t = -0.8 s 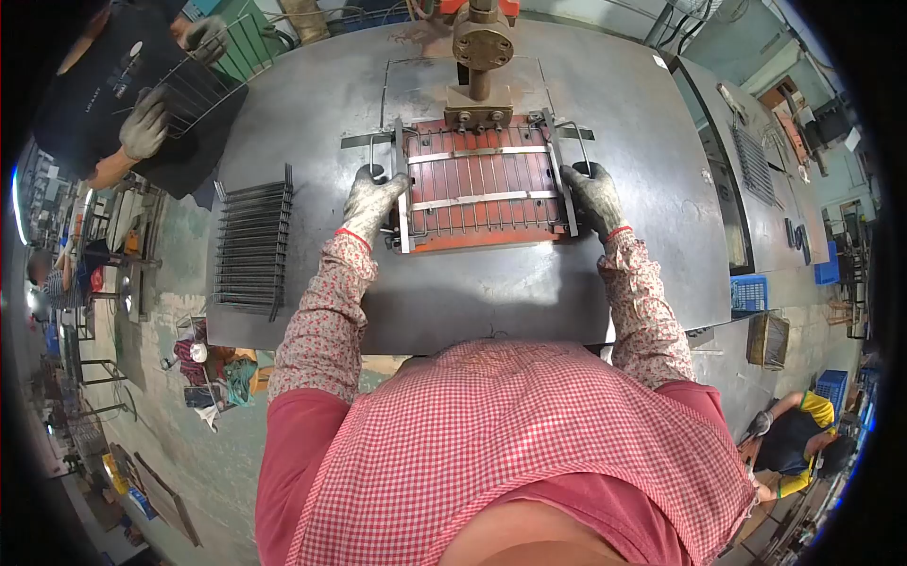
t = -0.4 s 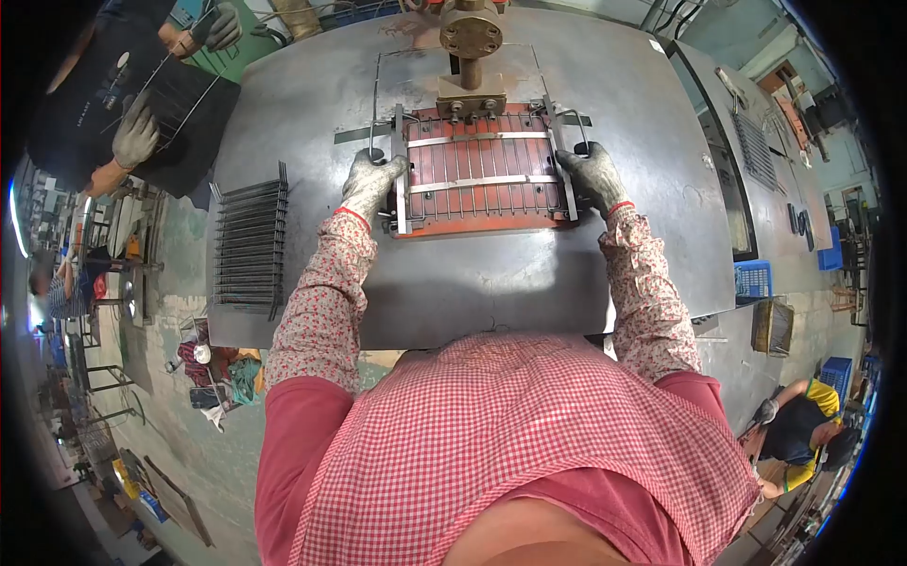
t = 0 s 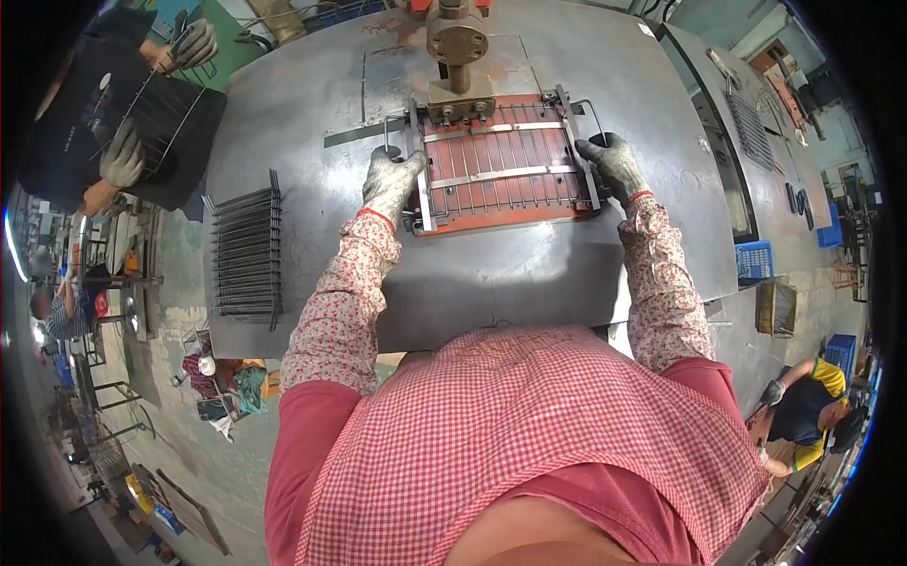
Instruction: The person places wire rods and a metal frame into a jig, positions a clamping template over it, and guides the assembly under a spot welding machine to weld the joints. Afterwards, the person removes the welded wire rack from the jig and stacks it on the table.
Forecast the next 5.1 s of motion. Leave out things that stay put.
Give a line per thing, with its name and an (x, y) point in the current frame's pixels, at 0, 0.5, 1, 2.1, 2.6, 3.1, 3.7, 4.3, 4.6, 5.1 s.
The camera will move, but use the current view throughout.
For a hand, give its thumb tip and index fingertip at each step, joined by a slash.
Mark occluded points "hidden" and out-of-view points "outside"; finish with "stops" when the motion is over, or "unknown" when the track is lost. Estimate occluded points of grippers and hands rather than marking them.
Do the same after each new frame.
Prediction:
red welding jig with handles: (503, 166) (452, 173) (445, 173) (515, 221) (509, 218) (510, 216) (517, 215) (542, 235) stops
metal bar clamping template: (502, 153) (453, 159) (444, 166) (598, 225) (676, 148) stops
welded wire rack: (502, 157) (451, 163) (444, 164) (521, 214) (519, 212) (519, 212) (513, 210) (524, 224) stops
left hand: (424, 159)/(392, 157) (366, 170)/(351, 171) (351, 169)/(340, 173) (432, 152)/(409, 155) (430, 172)/(401, 164) (421, 150)/(403, 153) (425, 164)/(415, 160) (463, 221)/(456, 212) (470, 223)/(463, 210) (460, 223)/(450, 213)
right hand: (580, 143)/(589, 149) (528, 145)/(547, 148) (521, 148)/(541, 152) (600, 190)/(607, 164) (712, 176)/(714, 171) (577, 129)/(588, 140) (590, 112)/(592, 120) (715, 339)/(761, 209) unknown

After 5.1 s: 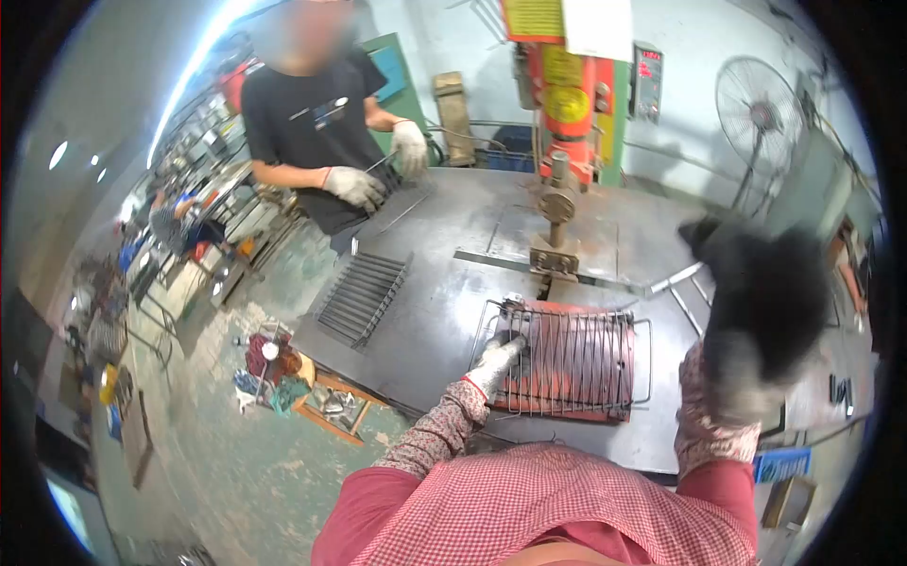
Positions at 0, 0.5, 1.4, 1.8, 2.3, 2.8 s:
welded wire rack: (563, 362) (560, 364) (559, 365) (372, 303) (355, 292) (356, 295)
left hand: (517, 336)/(515, 333) (520, 340)/(518, 339) (530, 356)/(527, 348) (334, 315)/(348, 318) (320, 306)/(324, 318) (333, 312)/(318, 322)
right hand: (706, 357)/(757, 228) (626, 357)/(641, 329) (626, 360)/(633, 344) stops

